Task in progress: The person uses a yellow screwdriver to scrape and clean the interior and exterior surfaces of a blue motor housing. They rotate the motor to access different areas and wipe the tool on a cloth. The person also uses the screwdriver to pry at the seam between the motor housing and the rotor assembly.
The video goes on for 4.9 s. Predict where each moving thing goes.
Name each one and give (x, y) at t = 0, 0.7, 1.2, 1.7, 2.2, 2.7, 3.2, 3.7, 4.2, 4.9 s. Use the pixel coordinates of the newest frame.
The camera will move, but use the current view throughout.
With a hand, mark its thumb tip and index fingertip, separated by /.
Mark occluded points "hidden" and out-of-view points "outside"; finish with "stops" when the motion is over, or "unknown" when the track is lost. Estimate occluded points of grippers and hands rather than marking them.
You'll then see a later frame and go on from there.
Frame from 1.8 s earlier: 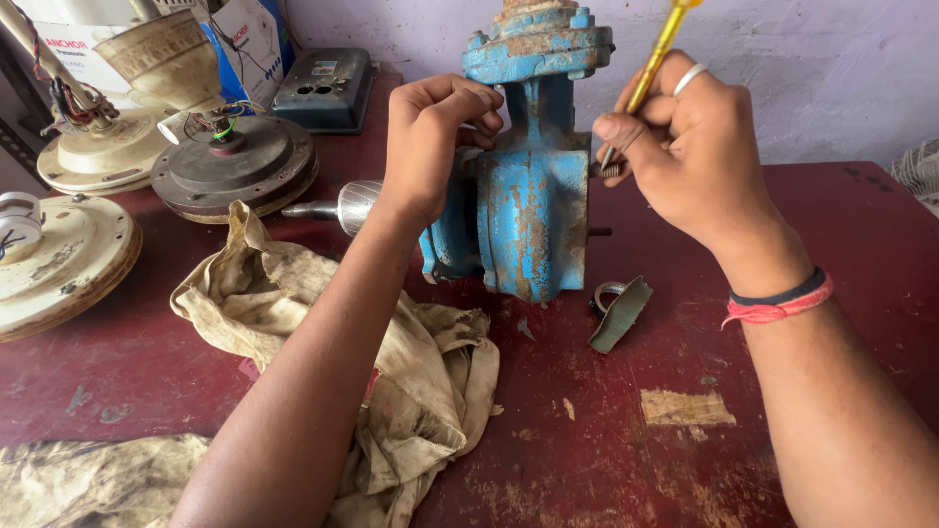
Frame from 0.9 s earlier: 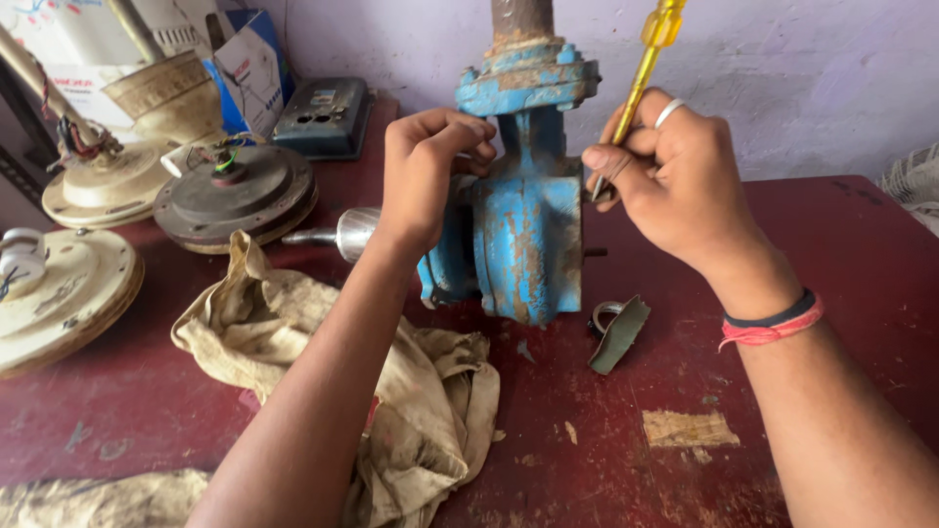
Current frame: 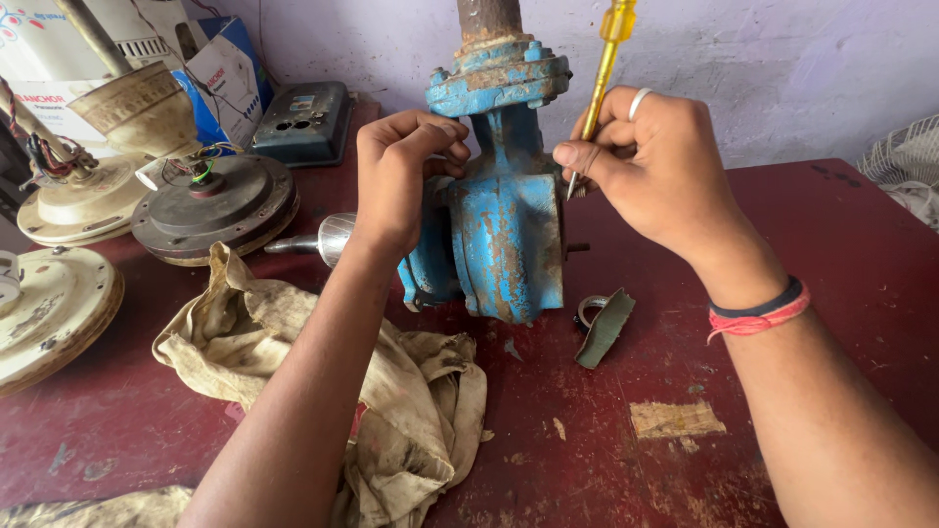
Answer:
yellow screwdriver: (605, 73) (605, 69) (605, 71) (617, 68) (616, 68) (619, 62) (630, 64) (628, 61) (627, 60) (619, 63)
right hand: (560, 146)/(576, 146) (569, 137)/(578, 137) (565, 142)/(576, 143) (569, 141)/(577, 140) (572, 140)/(579, 137) (576, 139)/(583, 134) (587, 144)/(590, 140) stops

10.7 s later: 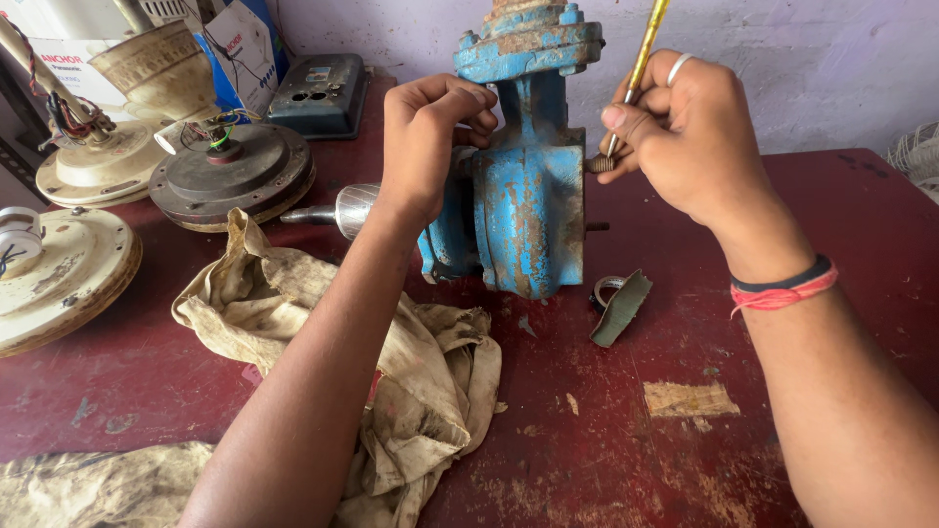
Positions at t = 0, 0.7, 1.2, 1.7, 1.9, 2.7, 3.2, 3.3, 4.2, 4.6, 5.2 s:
yellow screwdriver: (647, 41) (657, 52) (645, 51) (645, 48) (645, 45) (648, 24) (648, 20) (645, 20) (638, 31) (642, 28) (650, 28)

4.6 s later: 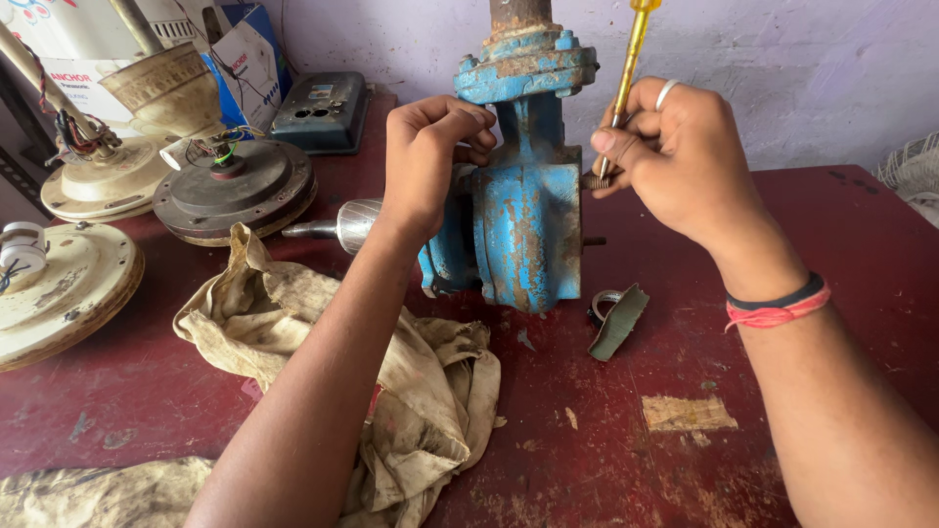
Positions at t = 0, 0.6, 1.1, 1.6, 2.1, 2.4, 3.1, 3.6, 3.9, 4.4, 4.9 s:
yellow screwdriver: (634, 50) (641, 50) (626, 56) (619, 62) (653, 68) (652, 59) (643, 57) (639, 62) (628, 63) (653, 58) (642, 58)

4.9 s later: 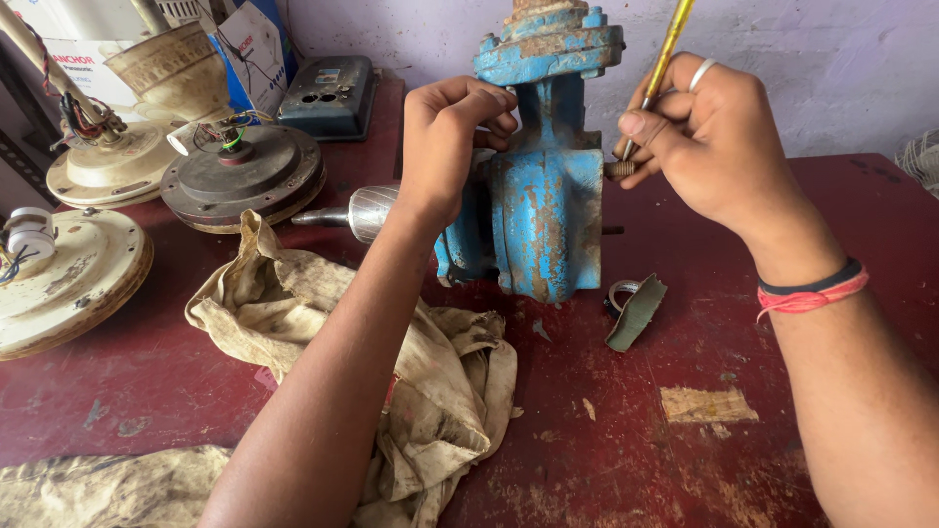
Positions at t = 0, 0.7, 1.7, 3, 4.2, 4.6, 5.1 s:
yellow screwdriver: (672, 38) (675, 39) (688, 41) (640, 227) (628, 242) stops
stained beige cloth: (398, 358) (398, 358) (398, 358) (398, 358) (416, 449) (448, 401) (452, 401)
left hand: (497, 98)/(514, 108) (498, 100)/(513, 109) (501, 101)/(518, 110) (567, 329)/(537, 319) (583, 184)/(571, 182) (620, 185)/(609, 181) (631, 177)/(604, 181)
right hand: (632, 116)/(632, 112) (627, 119)/(629, 114) (641, 108)/(641, 108) (689, 265)/(687, 276) (673, 276)/(681, 281) stops

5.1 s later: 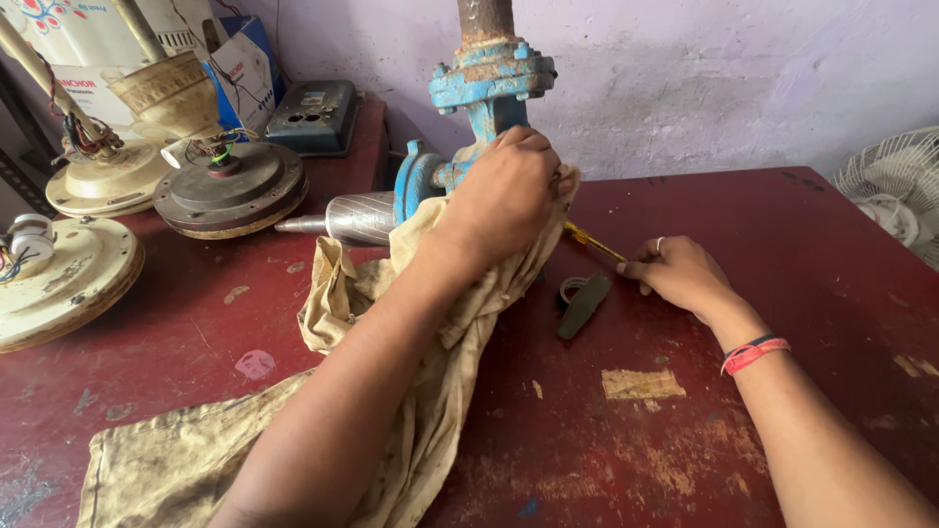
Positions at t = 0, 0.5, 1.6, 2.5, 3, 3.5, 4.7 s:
yellow screwdriver: (584, 238) (578, 235) (673, 114) (457, 56) (476, 48) (498, 40) (588, 51)
left hand: (568, 175)/(548, 179) (554, 183)/(543, 177) (578, 200)/(568, 135) (504, 119)/(501, 114) (515, 122)/(511, 114) (528, 113)/(524, 108) (440, 101)/(453, 105)
right hand: (621, 268)/(631, 272) (619, 266)/(629, 274) (669, 204)/(654, 215) (526, 288)/(531, 297) (530, 288)/(535, 296) (540, 160)/(545, 147) (554, 149)/(552, 149)

